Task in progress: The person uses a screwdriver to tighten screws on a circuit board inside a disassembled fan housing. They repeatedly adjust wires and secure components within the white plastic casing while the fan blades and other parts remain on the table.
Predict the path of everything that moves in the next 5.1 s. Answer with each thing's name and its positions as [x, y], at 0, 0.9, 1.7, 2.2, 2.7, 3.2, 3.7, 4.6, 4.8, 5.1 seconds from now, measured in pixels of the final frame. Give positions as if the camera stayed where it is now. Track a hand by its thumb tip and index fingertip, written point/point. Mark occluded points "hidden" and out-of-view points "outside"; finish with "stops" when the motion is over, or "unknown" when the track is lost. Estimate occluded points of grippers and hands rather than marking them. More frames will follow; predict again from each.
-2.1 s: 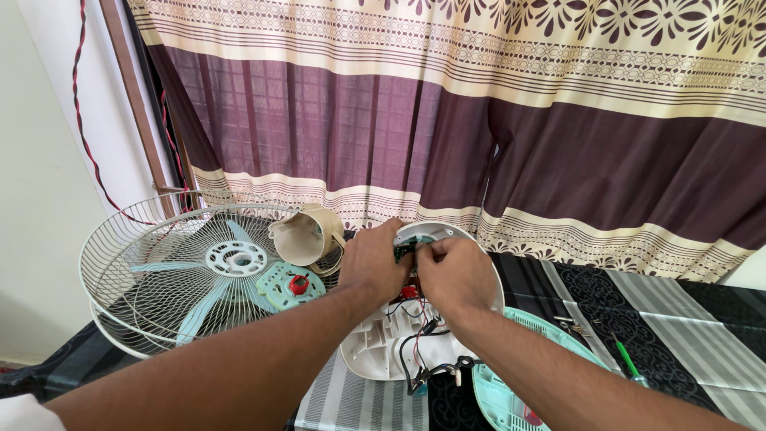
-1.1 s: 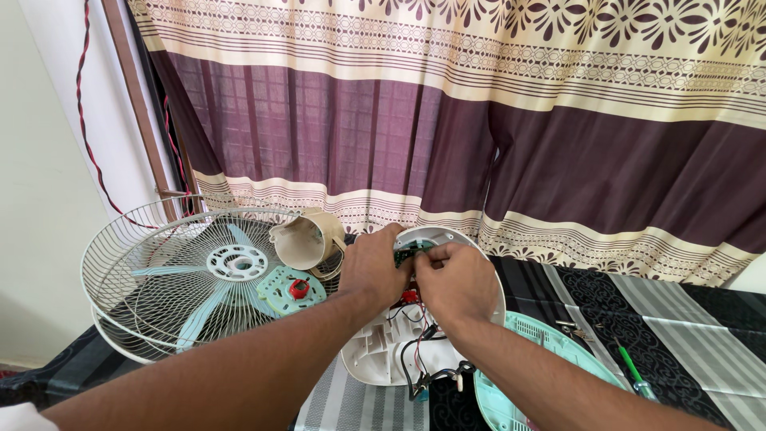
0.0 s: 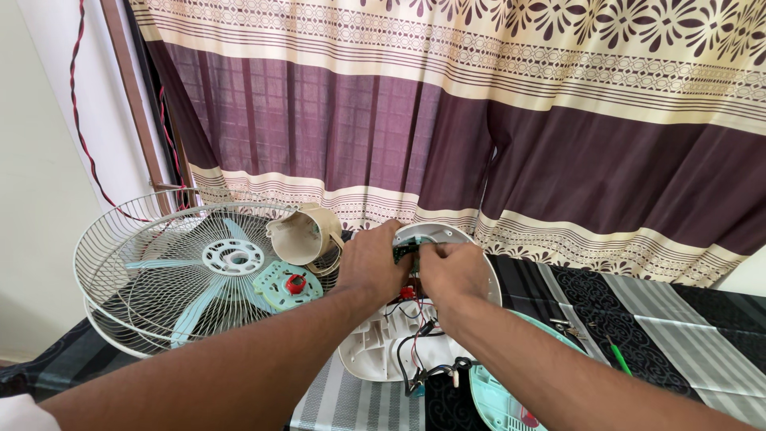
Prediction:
red-handled screwdriver: [528, 417] [528, 417] [528, 417] [528, 417] [528, 417] [528, 417] [528, 417] [558, 387] [561, 376] [565, 385]
white plastic fan base housing: [413, 303] [413, 304] [430, 312] [417, 308] stops
left hand: [412, 259]/[402, 236] [411, 261]/[401, 232] [427, 266]/[401, 235] [477, 280]/[468, 269] [525, 332]/[523, 327] [546, 338]/[545, 337] [531, 360]/[528, 362] [548, 370]/[546, 387] [546, 352]/[549, 362] [541, 348]/[545, 348]
right hand: [424, 248]/[424, 256] [436, 255]/[425, 264] [476, 274]/[461, 283] [515, 286]/[499, 296] [587, 327]/[580, 339] [579, 332]/[570, 343] [582, 340]/[567, 352] [537, 372]/[541, 385] [541, 359]/[539, 372] [538, 358]/[534, 368]

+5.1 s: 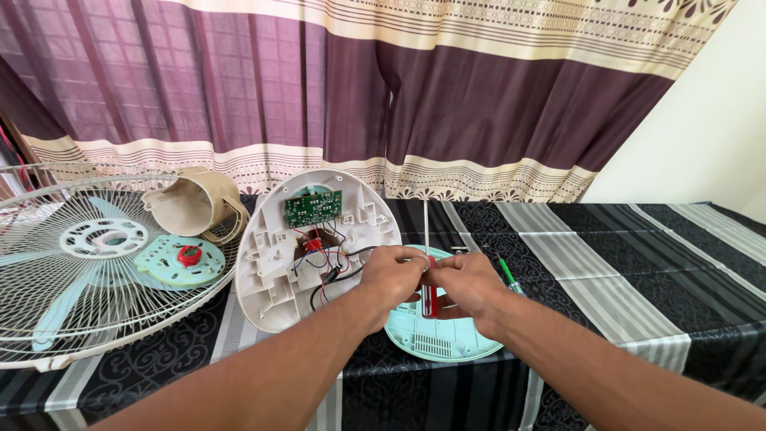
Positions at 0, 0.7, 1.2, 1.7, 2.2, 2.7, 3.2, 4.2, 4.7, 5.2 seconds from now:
red-handled screwdriver: [429, 283] [433, 289] [394, 262] [365, 258] [357, 255] [352, 255] [353, 260] [335, 250] [332, 246] [336, 258]
white plastic fan base housing: [316, 249] [316, 249] [316, 249] [316, 249] [316, 249] [316, 249] [316, 249] [316, 249] [300, 255] [301, 258]
left hand: [423, 262]/[428, 263] [420, 264]/[418, 257] [387, 245]/[382, 244] [351, 245]/[339, 234] [343, 245]/[345, 241] [342, 245]/[337, 236] [340, 244]/[348, 247] [300, 219]/[277, 202] [294, 218]/[266, 173] [297, 209]/[280, 183]
right hand: [420, 271]/[419, 280] [422, 272]/[421, 280] [397, 261]/[398, 260] [355, 257]/[360, 254] [347, 258]/[350, 255] [343, 258]/[350, 256] [338, 262]/[349, 253] [334, 256]/[341, 268] [333, 244]/[338, 279] [346, 243]/[333, 267]

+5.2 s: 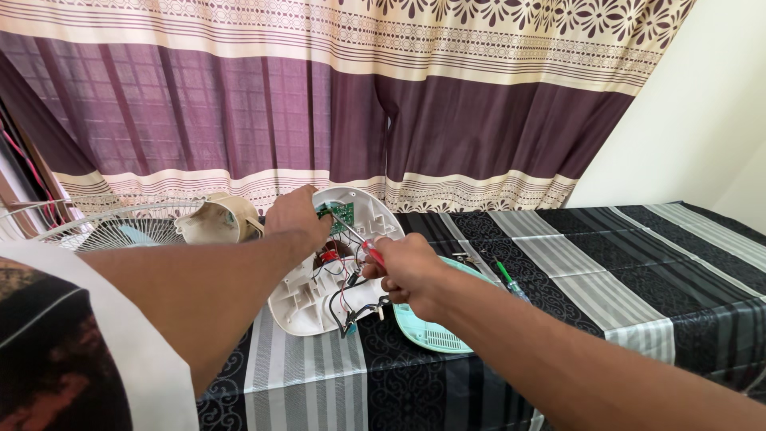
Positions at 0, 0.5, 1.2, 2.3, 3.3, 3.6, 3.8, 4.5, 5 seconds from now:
red-handled screwdriver: [373, 254] [364, 247] [365, 268] [365, 249] [368, 255] [376, 257] [378, 260] [373, 257] [371, 249]
right hand: [380, 242]/[370, 262] [354, 257]/[364, 264] [367, 256]/[348, 271] [350, 260]/[363, 267] [360, 253]/[369, 262] [371, 240]/[362, 257] [377, 238]/[364, 260] [377, 241]/[364, 254] [363, 256]/[370, 271]

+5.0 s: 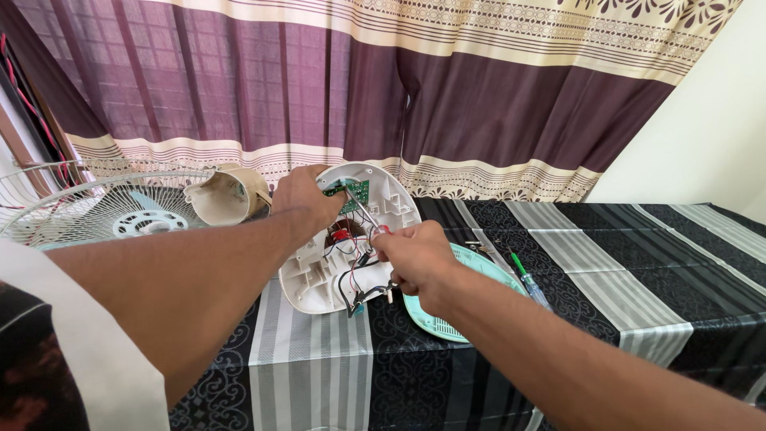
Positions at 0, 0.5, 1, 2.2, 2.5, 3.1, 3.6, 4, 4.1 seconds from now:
red-handled screwdriver: [383, 232] [390, 238] [389, 232] [392, 225] [386, 223] [389, 217] [385, 219] stops
left hand: [348, 196]/[336, 180] [348, 197]/[334, 181] [348, 198]/[333, 181] [328, 200]/[330, 185] [328, 198]/[330, 187] [322, 206]/[331, 185] stops
right hand: [375, 239]/[381, 255] [390, 222]/[379, 236] [377, 231]/[390, 252] [384, 227]/[403, 230] [383, 223]/[399, 234] [384, 219]/[395, 239] [379, 218]/[389, 239] [379, 216]/[388, 229] [379, 216]/[385, 228]

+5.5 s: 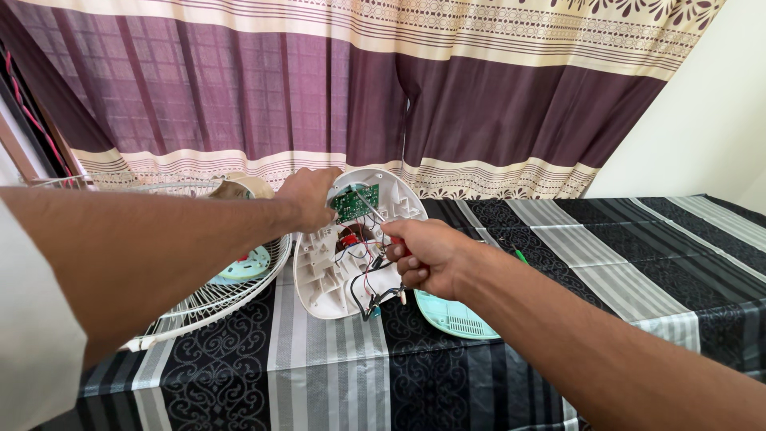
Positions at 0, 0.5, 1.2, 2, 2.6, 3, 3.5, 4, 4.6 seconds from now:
red-handled screwdriver: [394, 237] [412, 257] [422, 257] [452, 261] [482, 272] [478, 278] stops
left hand: [333, 217]/[338, 186] [340, 223]/[336, 188] [397, 242]/[394, 225] [448, 275]/[444, 259] [480, 288]/[471, 277] [474, 295]/[466, 288] [473, 301]/[455, 297] [488, 236]/[481, 232] [501, 215]/[497, 215]
right hand: [387, 226]/[396, 237] [398, 234]/[401, 253] [415, 228]/[403, 251] [457, 248]/[457, 264] [479, 263]/[482, 278] [474, 279]/[475, 287] [466, 287]/[472, 298] [491, 236]/[491, 242] [512, 211]/[512, 217]

